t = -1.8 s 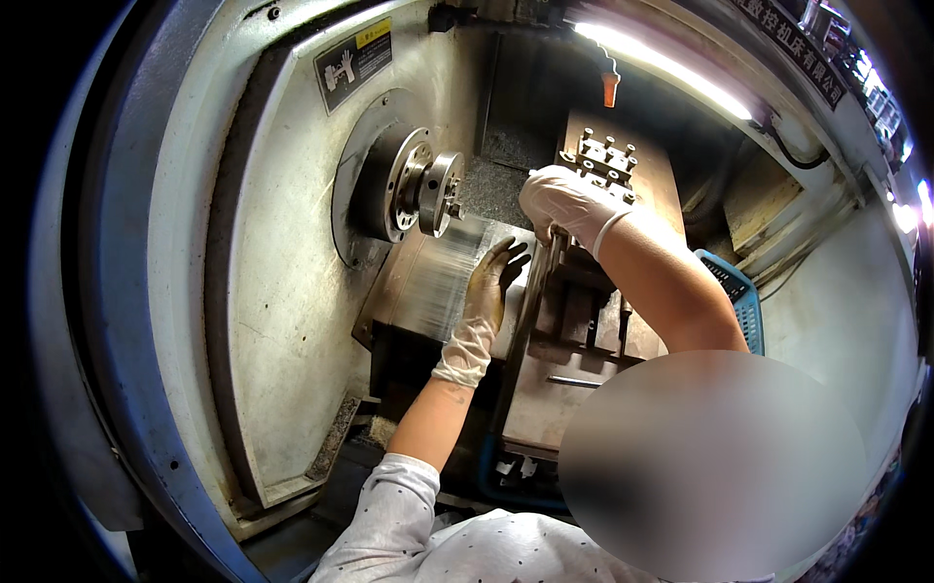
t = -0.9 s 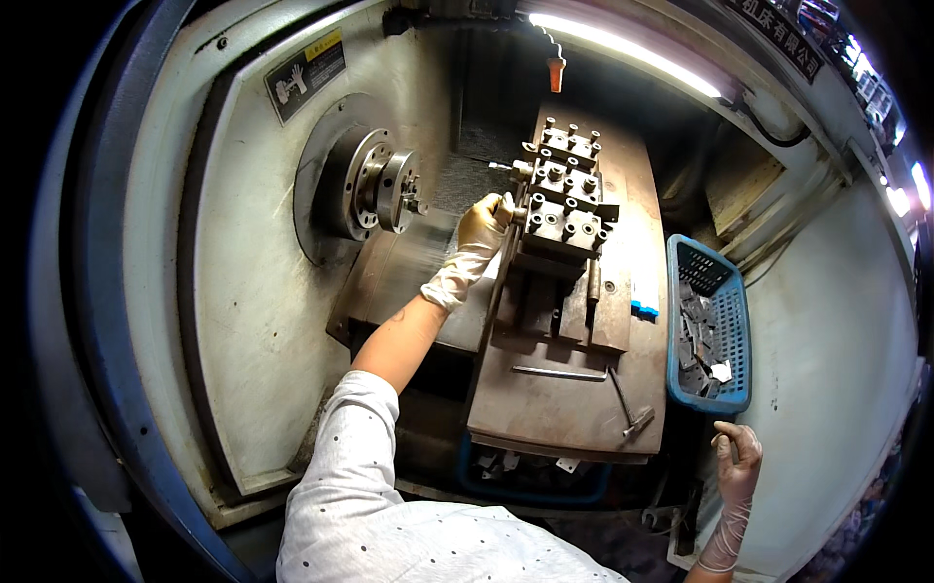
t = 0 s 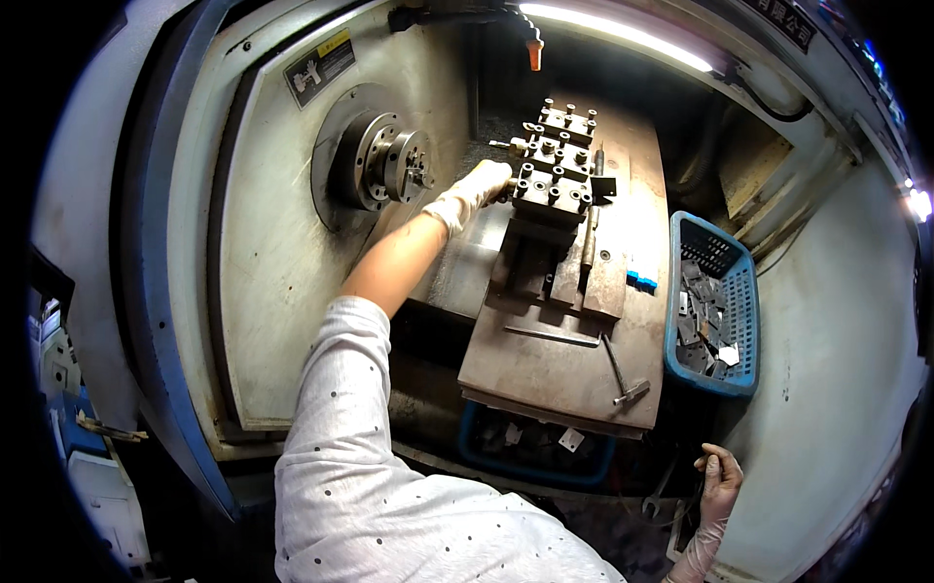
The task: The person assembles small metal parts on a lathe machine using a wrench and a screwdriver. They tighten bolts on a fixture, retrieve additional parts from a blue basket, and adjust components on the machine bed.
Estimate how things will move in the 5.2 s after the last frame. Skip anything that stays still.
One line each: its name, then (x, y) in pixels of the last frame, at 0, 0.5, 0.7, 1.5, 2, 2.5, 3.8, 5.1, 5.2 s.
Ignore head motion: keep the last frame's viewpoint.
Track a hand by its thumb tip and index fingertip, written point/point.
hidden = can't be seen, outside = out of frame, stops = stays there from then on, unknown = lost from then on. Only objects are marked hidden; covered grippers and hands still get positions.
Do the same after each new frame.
round steel collet nut: (505, 187) (503, 181) (503, 188) (501, 185) (497, 182) hidden (473, 214) (623, 468) (625, 468)
left hand: (504, 168)/(505, 188) (504, 162)/(502, 178) (516, 166)/(508, 194) (509, 177)/(514, 175) (496, 168)/(506, 158) (508, 164)/(519, 169) (455, 195)/(471, 197) (629, 473)/(620, 441) (631, 475)/(622, 442)
right hand: (711, 456)/(706, 450) (697, 464)/(693, 458) (693, 466)/(689, 460) (677, 479)/(673, 473) (660, 484)/(657, 478) (657, 485)/(654, 479) (630, 487)/(629, 479) (612, 478)/(631, 448) (613, 478)/(632, 448)

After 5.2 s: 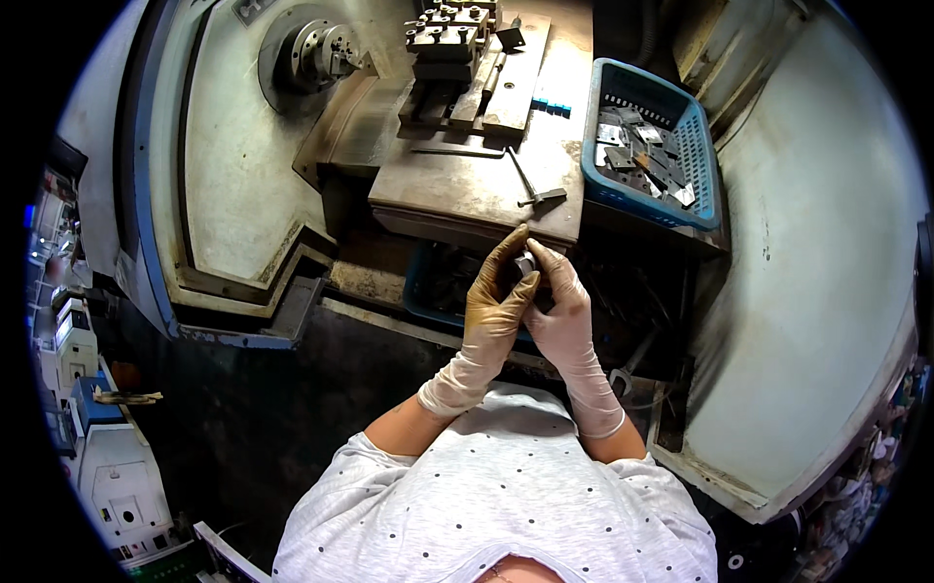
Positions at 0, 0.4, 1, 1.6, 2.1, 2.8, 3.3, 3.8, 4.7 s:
round steel collet nut: (525, 262) (507, 254) (499, 226) (528, 304) (520, 317) (429, 178) (423, 159) stops
left hand: (537, 274)/(522, 236) (490, 244)/(509, 232) (483, 219)/(508, 208) (522, 306)/(525, 299) (517, 336)/(522, 287) (445, 193)/(429, 167) (431, 173)/(418, 149) (412, 174)/(386, 147) (349, 263)/(342, 250)
right hand: (526, 290)/(534, 241) (518, 278)/(521, 248) (499, 254)/(510, 210) (522, 315)/(529, 300) (521, 333)/(519, 305) (456, 187)/(432, 168) (459, 171)/(446, 160) (549, 110)/(551, 66) (547, 112)/(546, 78)

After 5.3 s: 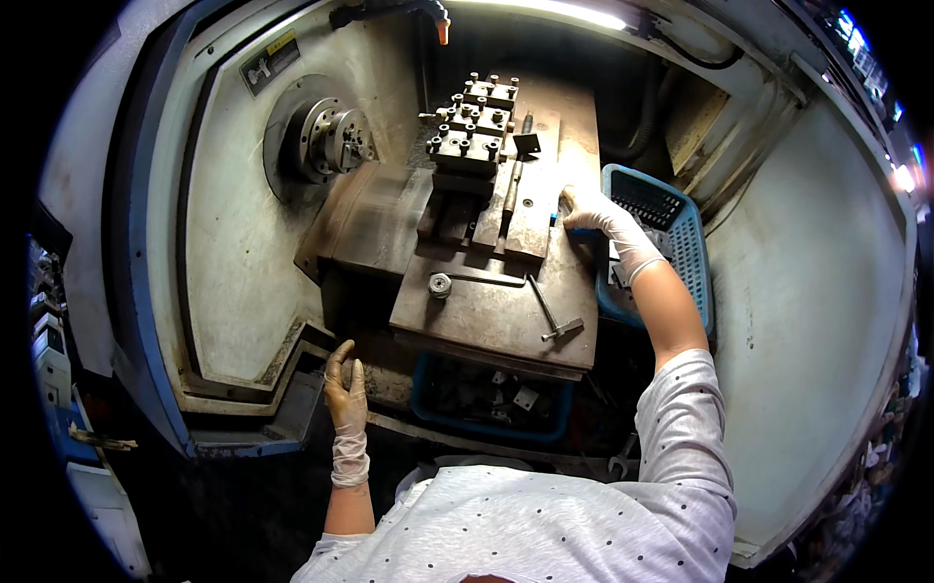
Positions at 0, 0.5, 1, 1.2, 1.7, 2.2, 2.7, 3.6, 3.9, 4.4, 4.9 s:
clear plastic tool tube: hidden hidden hidden hidden hidden hidden hidden hidden (571, 188) (553, 404) (582, 450)
blue tube cap: hidden hidden hidden hidden hidden hidden hidden hidden hidden (564, 436) (616, 463)
left hand: (357, 361)/(351, 343) (357, 361)/(352, 345) (357, 361)/(352, 343) (352, 365)/(346, 348) (344, 364)/(341, 348) (349, 367)/(345, 351) (340, 377)/(337, 362) (347, 396)/(341, 378) (353, 395)/(347, 376) (543, 399)/(556, 376) (584, 460)/(570, 436)
right hand: (563, 217)/(561, 194) (559, 208)/(562, 198) (561, 201)/(563, 196) (553, 180)/(556, 168) (560, 174)/(565, 169) (444, 227)/(441, 222) (569, 244)/(578, 198) (546, 186)/(557, 146) (562, 210)/(578, 154) (567, 447)/(575, 361) (610, 475)/(622, 447)

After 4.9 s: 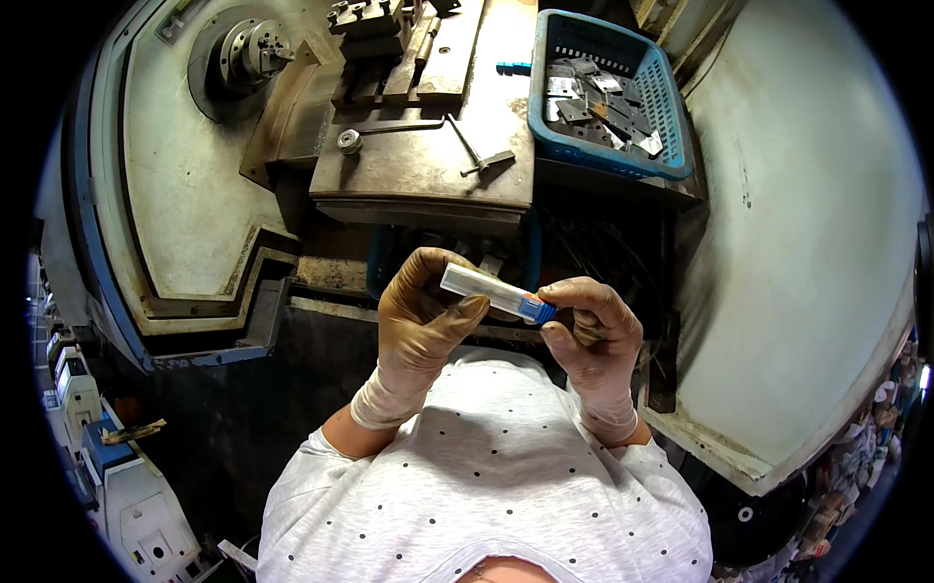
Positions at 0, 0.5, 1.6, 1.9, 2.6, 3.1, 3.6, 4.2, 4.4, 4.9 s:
clear plastic tool tube: (485, 289) (484, 347) (430, 311) (435, 310) (298, 282) (313, 272) (351, 291) (360, 327) (367, 319) (387, 311)
blue tube cap: (539, 310) (546, 347) (554, 287) (520, 290) (471, 303) (476, 306) (446, 294) (444, 306) (443, 310) (442, 320)
small metal cutting bit: hidden hidden (522, 296) (487, 290) (320, 240) (347, 235) (395, 263) (399, 296) (404, 295) (416, 284)
yellow protective tip cover: hidden hidden hidden hidden (358, 254) (373, 247) (422, 278) (419, 310) (422, 311) hidden
left hand: (487, 302)/(463, 267) (484, 374)/(462, 326) (493, 336)/(469, 263) (499, 312)/(492, 265) (354, 256)/(331, 223) (337, 238)/(349, 223) (389, 264)/(404, 250) (400, 298)/(396, 288) (407, 297)/(402, 283) (431, 290)/(433, 284)
right hand: (535, 330)/(548, 288) (537, 365)/(547, 320) (575, 290)/(549, 269) (540, 290)/(515, 275) (471, 316)/(473, 301) (482, 320)/(471, 298) (462, 301)/(443, 275) (428, 319)/(420, 305) (438, 308)/(423, 311) (445, 292)/(421, 292)

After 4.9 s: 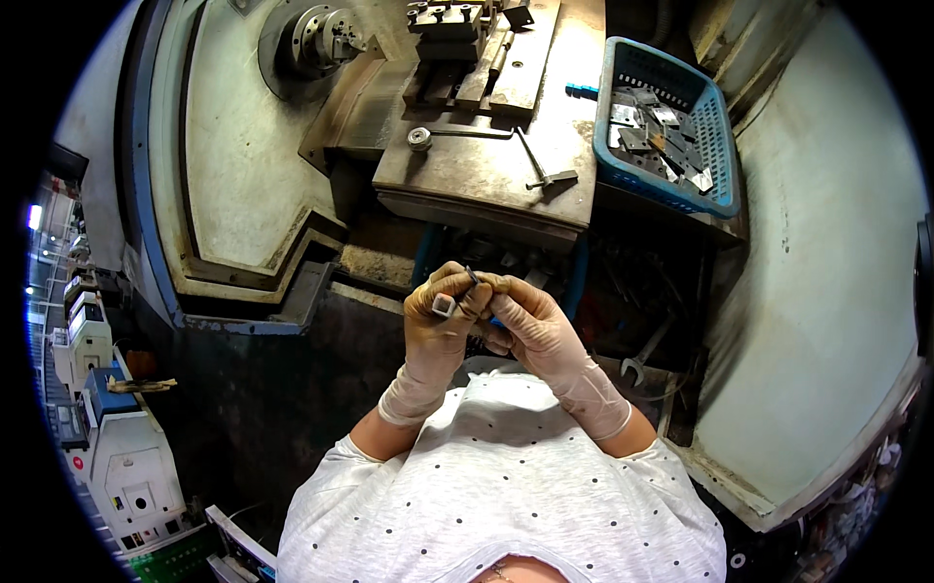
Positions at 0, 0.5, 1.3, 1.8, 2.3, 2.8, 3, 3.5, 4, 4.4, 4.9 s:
clear plastic tool tube: (444, 305) (385, 255) (452, 280) (493, 295) (503, 300) (508, 306) (513, 310) (512, 314) (514, 307) (527, 292) (576, 140)
blue tube cap: (496, 321) (561, 300) (507, 304) (516, 314) (557, 311) (549, 308) (538, 309) (526, 312) (521, 304) (534, 286) (564, 114)
small metal cutting bit: (476, 283) (421, 230) (498, 259) (509, 268) (521, 280) (526, 284) (525, 292) (533, 288) (505, 288) (485, 289) (463, 289)
left hand: (489, 290)/(492, 285) (419, 226)/(433, 223) (494, 284)/(493, 268) (514, 292)/(507, 273) (527, 293)/(521, 271) (525, 294)/(519, 279) (517, 302)/(519, 282) (524, 308)/(521, 283) (521, 309)/(527, 277) (534, 293)/(536, 270) (466, 287)/(474, 290)
right hand: (503, 294)/(479, 291) (564, 275)/(551, 288) (466, 289)/(471, 272) (476, 318)/(482, 275) (521, 305)/(537, 296) (568, 289)/(554, 294) (533, 323)/(533, 291) (528, 321)/(539, 302) (533, 324)/(530, 295) (543, 300)/(544, 274) (573, 115)/(571, 103)

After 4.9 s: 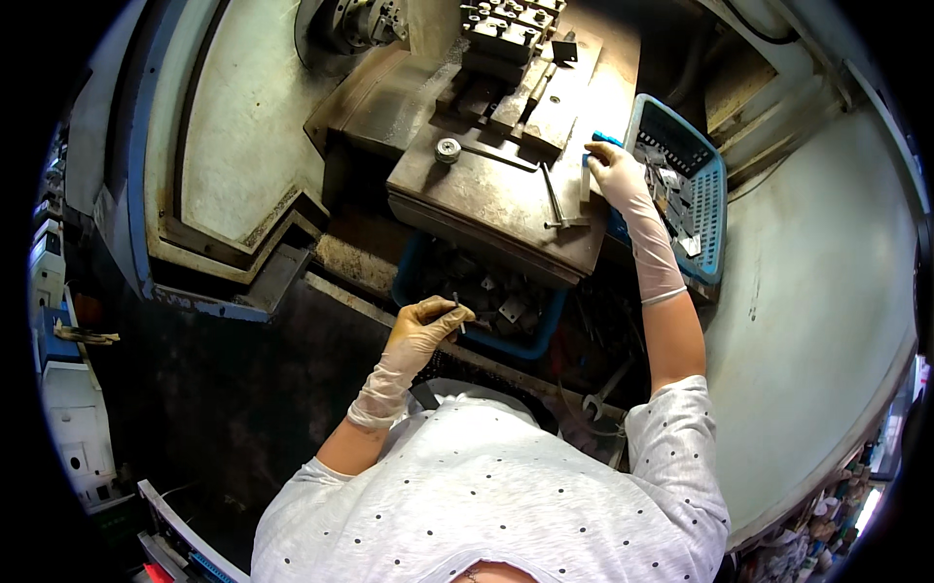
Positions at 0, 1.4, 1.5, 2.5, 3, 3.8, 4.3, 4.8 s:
round steel collet nut: (448, 150) (448, 150) (448, 150) (435, 214) (441, 342) (466, 361) (446, 349) (451, 339)
blue tube cap: (587, 160) (559, 166) stops
small metal cutting bit: (460, 313) (389, 319) (383, 317) (345, 248) (417, 299) (448, 341) (428, 330) (430, 325)
left hand: (464, 312)/(470, 315) (391, 325)/(391, 308) (386, 322)/(385, 305) (342, 247)/(353, 239) (414, 299)/(421, 291) (445, 341)/(448, 329) (432, 337)/(434, 325) (437, 334)/(439, 321)
right hand: (590, 160)/(589, 147) (458, 244)/(461, 213) (455, 220)/(459, 185) (454, 195)/(429, 202) (444, 361)/(438, 323) (467, 384)/(469, 342) (447, 372)/(448, 328) (455, 358)/(462, 321)

